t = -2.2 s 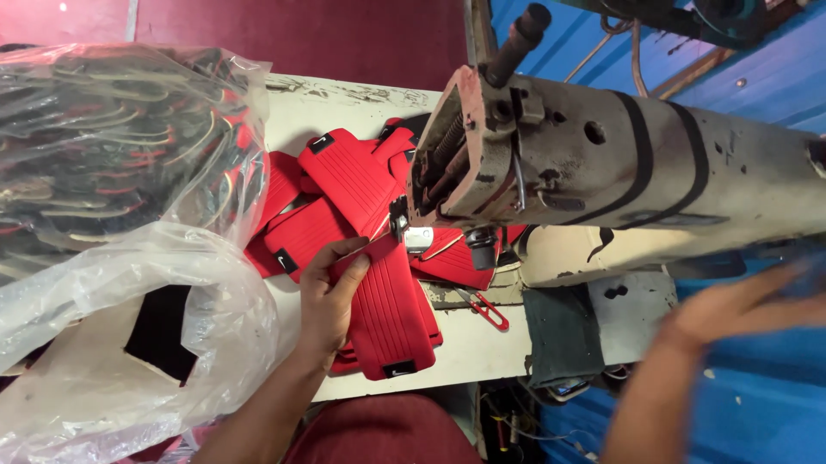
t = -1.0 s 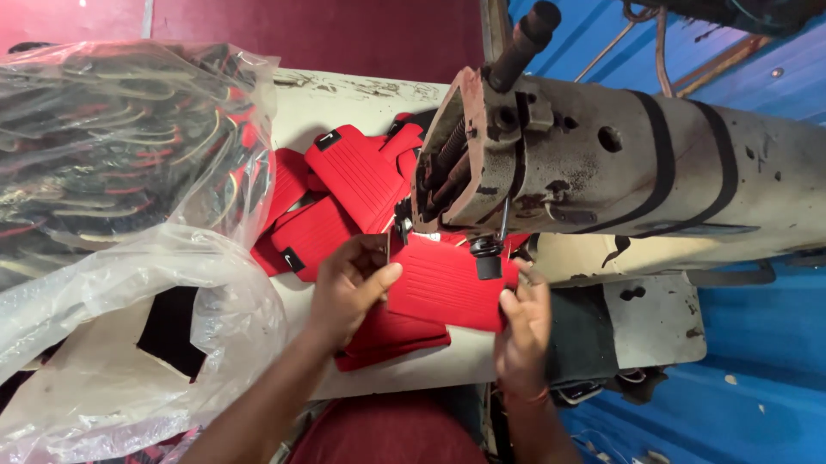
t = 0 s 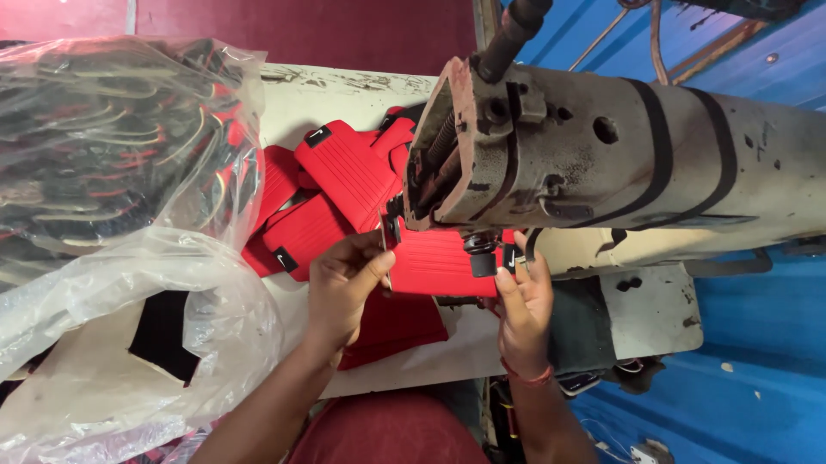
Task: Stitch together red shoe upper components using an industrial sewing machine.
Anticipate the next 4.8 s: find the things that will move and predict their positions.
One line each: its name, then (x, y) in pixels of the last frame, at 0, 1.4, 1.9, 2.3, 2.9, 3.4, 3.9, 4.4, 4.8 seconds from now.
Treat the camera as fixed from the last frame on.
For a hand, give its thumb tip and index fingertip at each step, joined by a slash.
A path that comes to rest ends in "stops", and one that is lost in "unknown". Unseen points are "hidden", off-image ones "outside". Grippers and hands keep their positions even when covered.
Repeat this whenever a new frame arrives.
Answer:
red ribbed shoe upper: (449, 262) (433, 214) (410, 185) (352, 206) (359, 213) (341, 220) (335, 262) (331, 241) (329, 209)
left hand: (390, 257)/(388, 240) (383, 199)/(387, 196) (384, 196)/(392, 182) (369, 251)/(358, 229) (329, 243)/(347, 233) (334, 243)/(331, 218) (367, 292)/(359, 268) (366, 266)/(354, 243) (359, 228)/(354, 215)
right hand: (502, 273)/(515, 234) (499, 230)/(515, 212) (496, 221)/(506, 212) (417, 310)/(419, 288) (402, 327)/(402, 311) (402, 327)/(401, 314) (401, 325)/(406, 315) (401, 324)/(401, 311) (401, 324)/(400, 311)

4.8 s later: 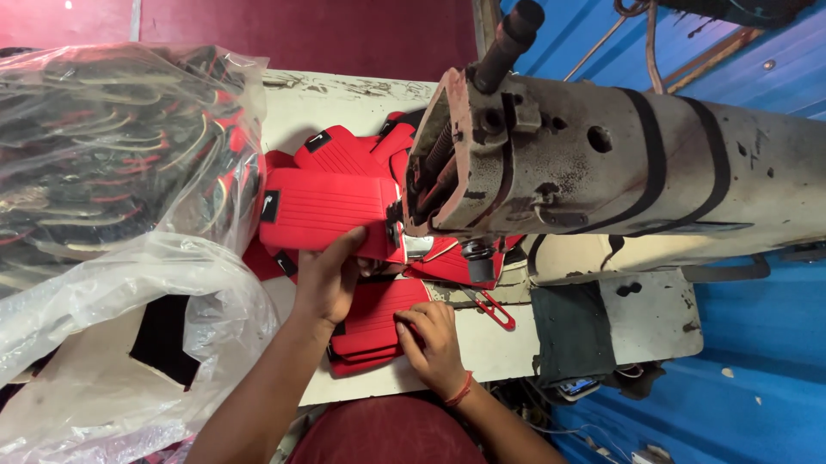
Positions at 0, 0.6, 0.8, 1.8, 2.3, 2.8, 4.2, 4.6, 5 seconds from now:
red ribbed shoe upper: (329, 213) (331, 214) (331, 215) (423, 294) (440, 295) (436, 287) (449, 276) (444, 256) (437, 247)
left hand: (359, 232)/(354, 219) (354, 227)/(347, 216) (353, 227)/(350, 217) (332, 339)/(342, 303) (398, 275)/(395, 248) (392, 274)/(385, 246) (385, 277)/(386, 259) (383, 253)/(380, 244) (379, 237)/(369, 236)
right hand: (400, 327)/(399, 314) (401, 326)/(399, 313) (400, 326)/(399, 313) (689, 317)/(700, 308) unknown

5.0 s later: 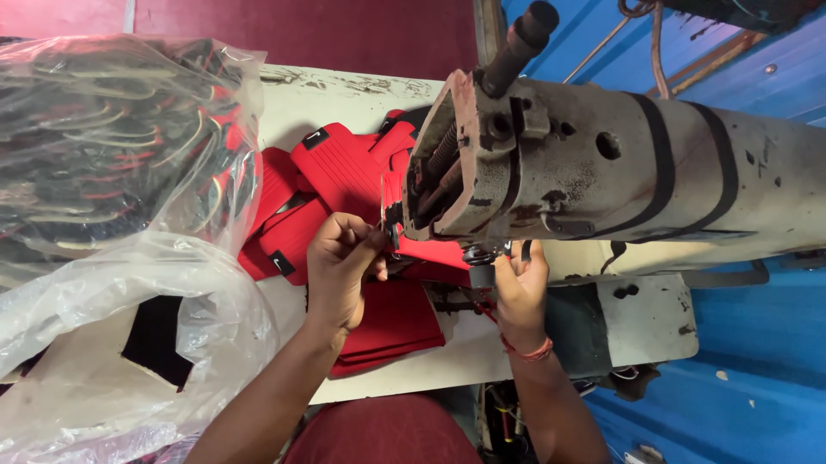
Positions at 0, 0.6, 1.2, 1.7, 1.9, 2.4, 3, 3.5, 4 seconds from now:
red ribbed shoe upper: (436, 245) (411, 199) (350, 206) (350, 208) (355, 212) (360, 214) (333, 261) (335, 266) (340, 265)
left hand: (378, 234)/(368, 234) (379, 214)/(376, 201) (380, 251)/(379, 238) (373, 239)/(371, 233) (371, 241)/(371, 239) (325, 218)/(349, 205) (358, 286)/(348, 264) (361, 287)/(347, 264) (367, 285)/(350, 263)
right hand: (495, 253)/(504, 235) (492, 231)/(503, 203) (418, 308)/(424, 283) (389, 330)/(390, 312) (387, 332)/(388, 315) stops

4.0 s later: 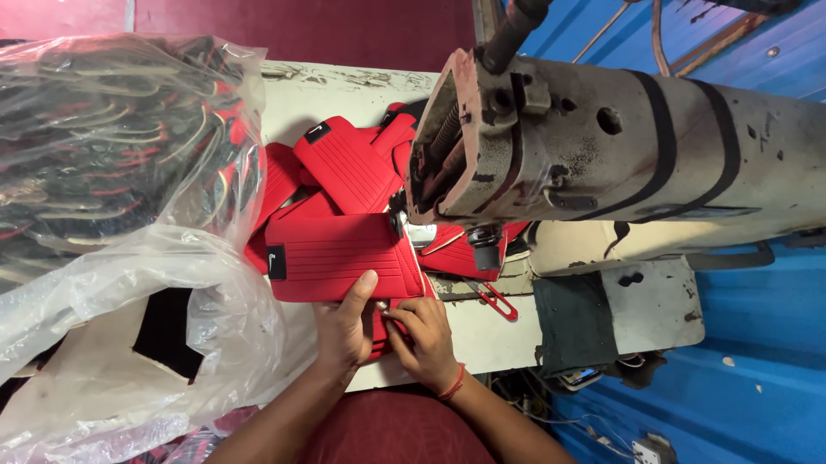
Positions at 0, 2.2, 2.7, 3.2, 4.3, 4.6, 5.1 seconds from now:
red ribbed shoe upper: (342, 258) (328, 206) (329, 176) (304, 154) stops
red ribbed shoe upper: (379, 325) (379, 325) (379, 325) (379, 325) (389, 335) (321, 287) (311, 213)
left hand: (370, 277)/(352, 256) (368, 218)/(365, 206) (378, 212)/(380, 203) (349, 192)/(336, 179) (414, 396)/(397, 351) (369, 304)/(364, 285) (360, 232)/(357, 218)

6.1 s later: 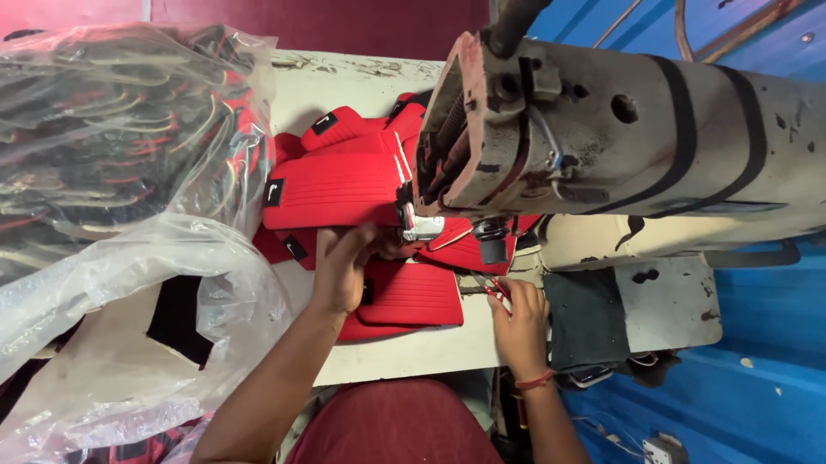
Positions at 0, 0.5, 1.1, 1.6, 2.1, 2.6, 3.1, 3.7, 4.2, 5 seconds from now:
red ribbed shoe upper: (336, 189) (338, 182) (327, 177) (324, 174) (336, 171) (329, 178) (324, 183) (323, 210) (323, 215) (368, 291)
red thread snips: (493, 291) (530, 265) hidden hidden (506, 282) (512, 297) (506, 304) stops
left hand: (371, 223)/(378, 215) (391, 204)/(387, 177) (384, 183)/(376, 163) (376, 170)/(379, 149) (377, 169)/(383, 146) (267, 155)/(302, 116) (224, 152)/(298, 118) (238, 200)/(273, 163) (247, 211)/(272, 174) (310, 280)/(314, 225)
right hand: (491, 300)/(500, 280) (517, 271)/(514, 251) (478, 207)/(475, 194) (465, 218)/(462, 213) (494, 289)/(499, 266) (473, 300)/(479, 284) (446, 314)/(446, 302) (442, 314)/(442, 304) (440, 314)/(441, 305) (420, 351)/(433, 284)

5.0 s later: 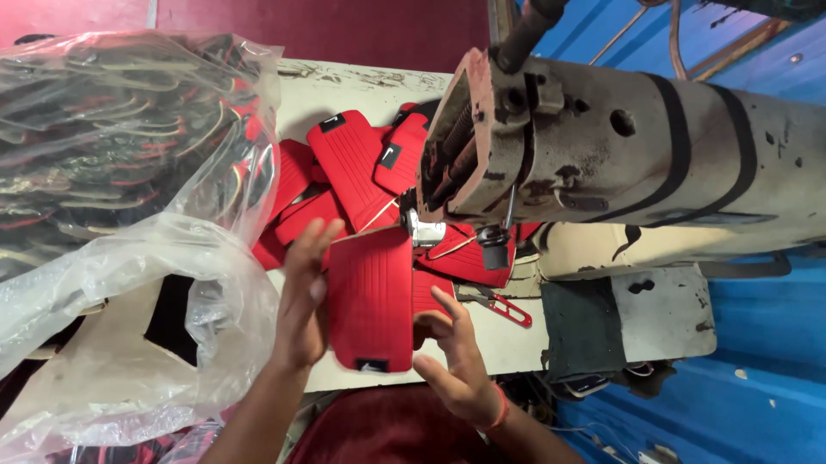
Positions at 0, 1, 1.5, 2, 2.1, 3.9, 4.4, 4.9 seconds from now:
red ribbed shoe upper: (370, 299) (378, 293) (378, 292) (457, 274) (457, 274) (457, 273) (449, 272) (460, 278)
left hand: (313, 287)/(317, 233) (362, 256)/(354, 232) (347, 237)/(356, 229) (402, 276)/(398, 243) (402, 277)/(398, 244) (409, 261)/(406, 244) (397, 266)/(394, 247) (402, 294)/(401, 268)
right hand: (420, 359)/(433, 292) (415, 329)/(422, 278) (425, 328)/(430, 284) (500, 297)/(528, 256) (503, 297)/(529, 257) outside (717, 300)/(742, 288) (509, 301)/(534, 260)

